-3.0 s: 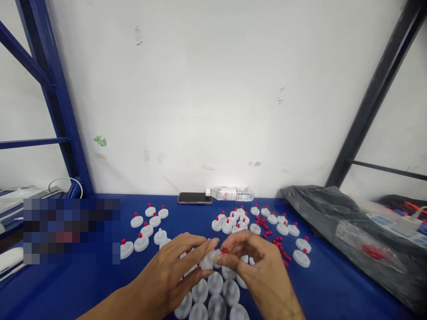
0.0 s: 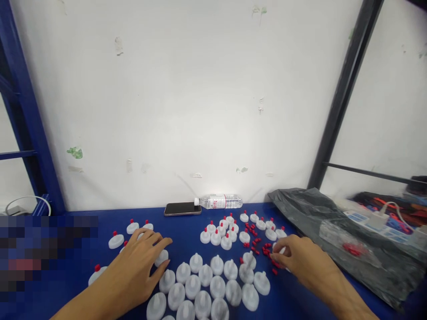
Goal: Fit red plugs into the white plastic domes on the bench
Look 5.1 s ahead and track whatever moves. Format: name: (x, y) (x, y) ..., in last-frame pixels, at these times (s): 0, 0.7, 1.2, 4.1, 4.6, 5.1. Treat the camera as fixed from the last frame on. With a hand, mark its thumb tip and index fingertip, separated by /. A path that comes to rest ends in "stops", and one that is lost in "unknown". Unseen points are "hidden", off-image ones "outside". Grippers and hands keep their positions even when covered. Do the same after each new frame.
white plastic dome: (161, 258) (171, 244) (184, 258) (289, 266) stops
white plastic dome: hidden (165, 282) (165, 282) (168, 271) (167, 270) hidden
small red plug: hidden (271, 256) (213, 252) (293, 259) stops
left hand: (163, 255)/(172, 246) (168, 250)/(179, 237) (183, 267)/(191, 245) (175, 255)/(173, 263) (172, 265)/(173, 265) unknown
right hand: (276, 254)/(274, 259) (276, 253)/(276, 260) (216, 251)/(214, 253) (291, 248)/(294, 257) (280, 276)/(276, 279) (254, 239)/(245, 240)

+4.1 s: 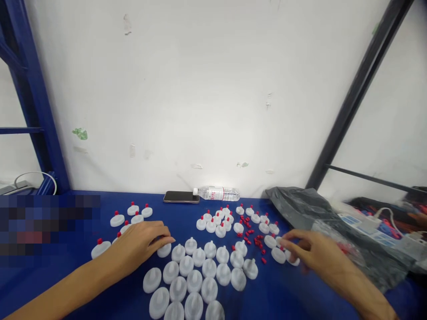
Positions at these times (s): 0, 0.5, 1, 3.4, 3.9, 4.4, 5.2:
white plastic dome: (164, 250) (163, 249) hidden (182, 268) (260, 257) (268, 271) (268, 271)
white plastic dome: (178, 253) (178, 253) (178, 253) (178, 253) (178, 253) (178, 254) (171, 245)
left hand: (172, 236)/(169, 244) (168, 245)/(169, 246) unknown
right hand: (281, 240)/(284, 248) (268, 264)/(265, 266) (247, 228)/(238, 228) unknown

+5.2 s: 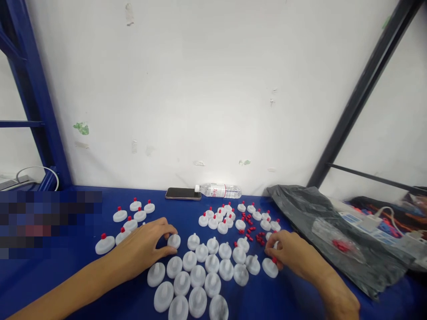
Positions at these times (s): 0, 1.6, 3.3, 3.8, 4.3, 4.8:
white plastic dome: (173, 241) (185, 249) (283, 239) (297, 249) hidden hidden
white plastic dome: (174, 266) (174, 266) (174, 266) (177, 258) (174, 250) (170, 240)
left hand: (171, 244)/(176, 239) (183, 253)/(193, 230) (182, 245)/(189, 234) (183, 249)/(183, 249) unknown
right hand: (272, 249)/(269, 255) (206, 243)/(197, 243) (285, 226)/(295, 255) (293, 231)/(296, 249) (246, 229)/(241, 225) (247, 238)/(240, 237)

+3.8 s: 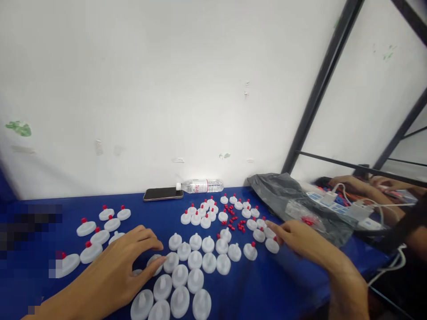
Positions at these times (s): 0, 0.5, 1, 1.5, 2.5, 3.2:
white plastic dome: (155, 264) (150, 256) (145, 247) (149, 247) (158, 248) (157, 245)
right hand: (268, 217)/(270, 232) (226, 221)/(222, 218) (228, 229)/(222, 229) (227, 228)/(220, 228) (223, 233)/(218, 240) (190, 245)/(185, 244)

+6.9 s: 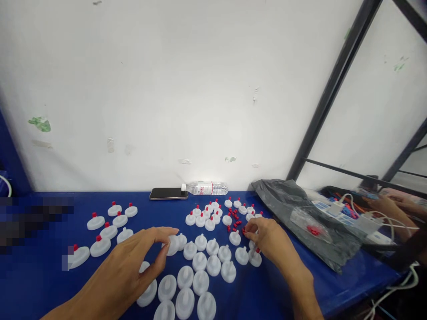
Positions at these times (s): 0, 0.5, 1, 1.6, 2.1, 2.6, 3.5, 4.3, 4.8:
white plastic dome: (171, 245) (166, 241) (161, 237) (171, 246) (168, 252) (167, 258) (171, 258) (284, 226) hidden
white plastic dome: (147, 292) (147, 292) (147, 292) (147, 292) (147, 292) (147, 292) hidden (156, 276) (157, 273)
small red plug: hidden (247, 222) (225, 215) (182, 240) (182, 246) hidden hidden hidden hidden
left hand: (165, 248)/(169, 242) (156, 245)/(168, 250) (167, 243)/(170, 221) (168, 254)/(178, 235) (167, 263)/(175, 235) (166, 271)/(172, 241) (163, 268)/(176, 241) (164, 244)/(179, 241) (170, 246)/(172, 254)

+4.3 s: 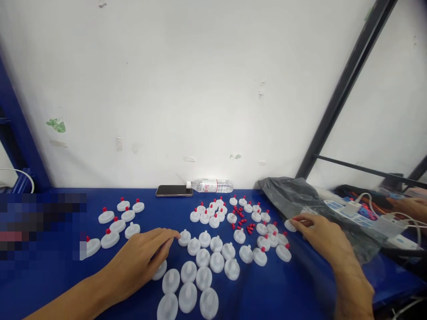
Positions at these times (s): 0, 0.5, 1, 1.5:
white plastic dome: (159, 269) (160, 266) (160, 265) (163, 260)
left hand: (167, 239)/(182, 237) (173, 241)/(176, 249) (164, 261)/(169, 258) (165, 264)/(172, 257)
right hand: (294, 220)/(291, 224) (270, 212)/(265, 215) (251, 228)/(248, 233) (252, 227)/(248, 231)

